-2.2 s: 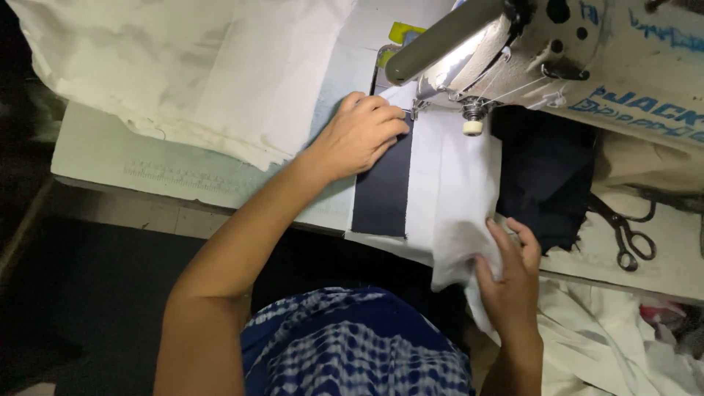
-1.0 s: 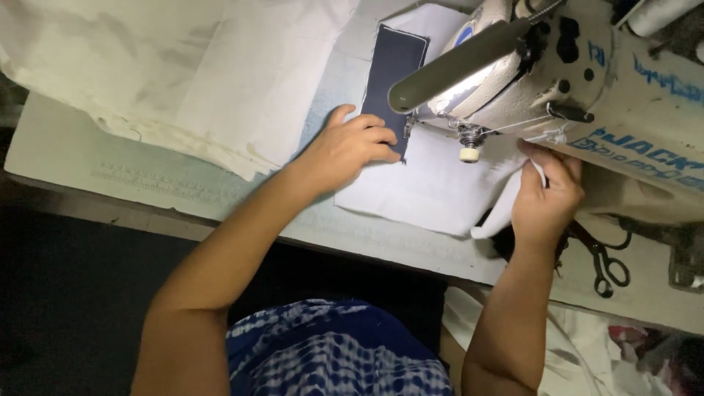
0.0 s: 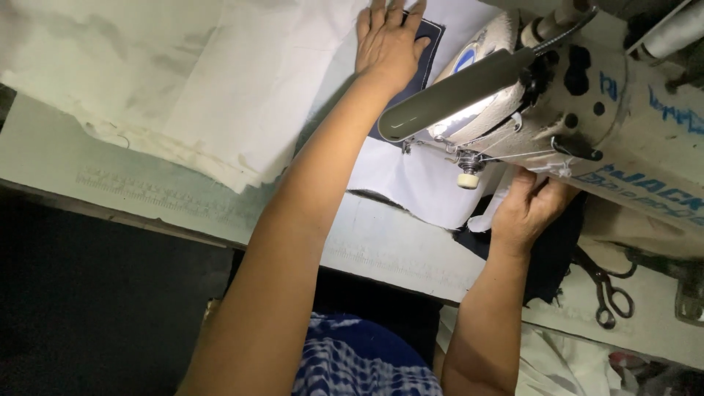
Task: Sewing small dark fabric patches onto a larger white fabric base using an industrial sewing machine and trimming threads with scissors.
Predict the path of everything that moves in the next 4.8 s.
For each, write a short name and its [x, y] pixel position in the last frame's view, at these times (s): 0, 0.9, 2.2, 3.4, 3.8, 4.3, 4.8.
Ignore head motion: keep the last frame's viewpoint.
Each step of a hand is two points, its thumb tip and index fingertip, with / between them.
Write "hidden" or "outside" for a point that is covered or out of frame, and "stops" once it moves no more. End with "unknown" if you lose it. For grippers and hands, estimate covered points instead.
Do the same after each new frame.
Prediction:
dark fabric patch: [409, 82] [355, 164] [363, 109] stops
white fabric panel: [424, 176] [362, 94] [375, 31] [371, 43] stops
white fabric panel: hidden hidden hidden [203, 47] outside [275, 216] [283, 212]
left hand: [424, 37]/[421, 1] [296, 138]/[294, 147] [324, 101]/[335, 85] [200, 41]/[199, 39] outside outside/[30, 189] [130, 268]/[125, 262]
right hand: [530, 160]/[559, 140] [446, 202]/[427, 196] [439, 177]/[419, 159] [440, 181]/[424, 163] [443, 185]/[425, 167] [471, 191]/[466, 189] [309, 267]/[299, 240]

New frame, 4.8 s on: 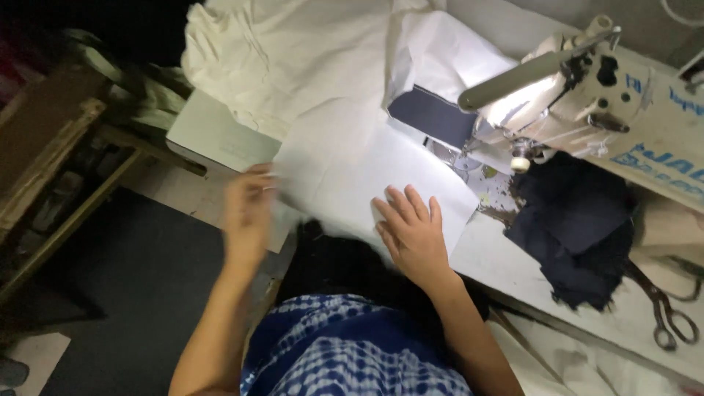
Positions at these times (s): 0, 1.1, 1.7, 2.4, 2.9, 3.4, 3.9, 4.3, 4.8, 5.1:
white fabric panel: [368, 176] [451, 215] [451, 214] [440, 180] [440, 180] [440, 180] [440, 180] [440, 180] [440, 180] [418, 222]
dark fabric patch: hidden hidden [599, 241] [438, 214] [438, 211] [439, 214] [446, 197] [454, 205] [441, 195] [399, 168]
left hand: [268, 190]/[269, 182] [410, 190]/[431, 183] [409, 184]/[421, 171] [402, 196]/[412, 151] [389, 194]/[408, 150] [396, 193]/[416, 150] [401, 156]/[410, 107] [449, 182]/[463, 185] [485, 226]/[491, 223] [437, 193]/[445, 189]
right hand: [379, 226]/[375, 203] [595, 227]/[594, 218] [600, 236]/[630, 226] [487, 232]/[506, 200] [494, 241]/[511, 199] [482, 231]/[494, 212] [496, 213]/[512, 199] [498, 216]/[513, 201] [501, 218]/[523, 199] [489, 201]/[481, 181]

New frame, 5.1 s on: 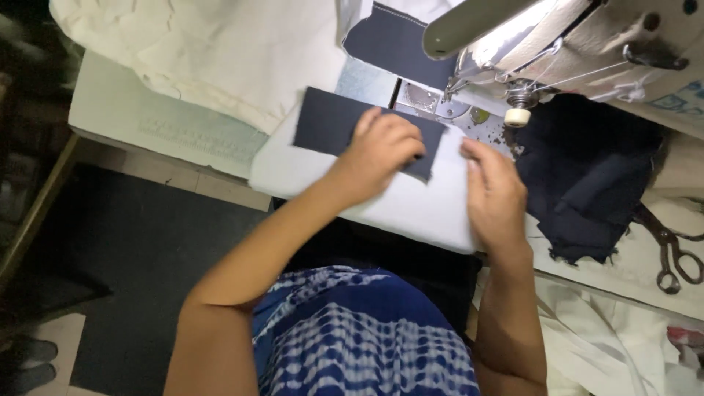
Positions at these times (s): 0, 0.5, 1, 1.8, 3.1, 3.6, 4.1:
white fabric panel: [391, 198] [388, 199] [387, 185] [401, 161] [403, 158] [472, 185] [462, 185]
dark fabric patch: [363, 132] [355, 118] [364, 87] [377, 46] [378, 44] [403, 157] [397, 156]
left hand: [411, 158]/[420, 152] [401, 152]/[426, 150] [419, 119]/[440, 117] [400, 73]/[466, 54] [419, 56]/[442, 59] [403, 82]/[400, 81] [418, 117]/[428, 109]
right hand: [474, 164]/[464, 140] [463, 149]/[437, 127] [480, 130]/[455, 110] [464, 230]/[474, 209] [474, 215]/[466, 207] [535, 190]/[568, 149] [519, 231]/[533, 213]

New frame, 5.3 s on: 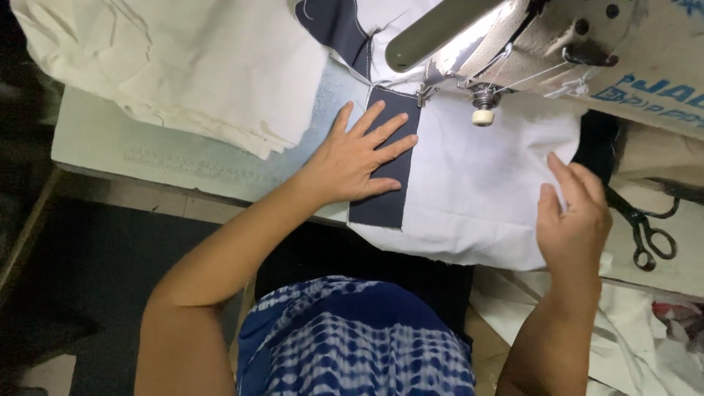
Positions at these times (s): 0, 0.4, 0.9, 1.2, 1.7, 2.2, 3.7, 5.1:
white fabric panel: [468, 181] [465, 169] [453, 158] [449, 143] [463, 138] [468, 104] [356, 47] [339, 26]
dark fabric patch: [387, 162] [391, 140] [392, 131] [392, 137] [398, 108] [403, 79] [391, 101] [384, 89]
metal scissors: [639, 223] [639, 223] [639, 223] [639, 223] [639, 223] [639, 223] [639, 223] [623, 235]
left hand: [400, 187]/[416, 137] [405, 153]/[419, 110] [360, 80]/[406, 62] [393, 125]/[395, 125] [392, 154]/[402, 153] [382, 110]/[403, 105] [371, 92]/[385, 91] [411, 37]/[416, 35]
right hand: [551, 188]/[552, 161] [549, 125]/[550, 117] [490, 74]/[480, 61] [444, 154]/[443, 153] [432, 187]/[410, 180] [447, 134]/[419, 125] [479, 128]/[457, 124] [639, 263]/[640, 253]

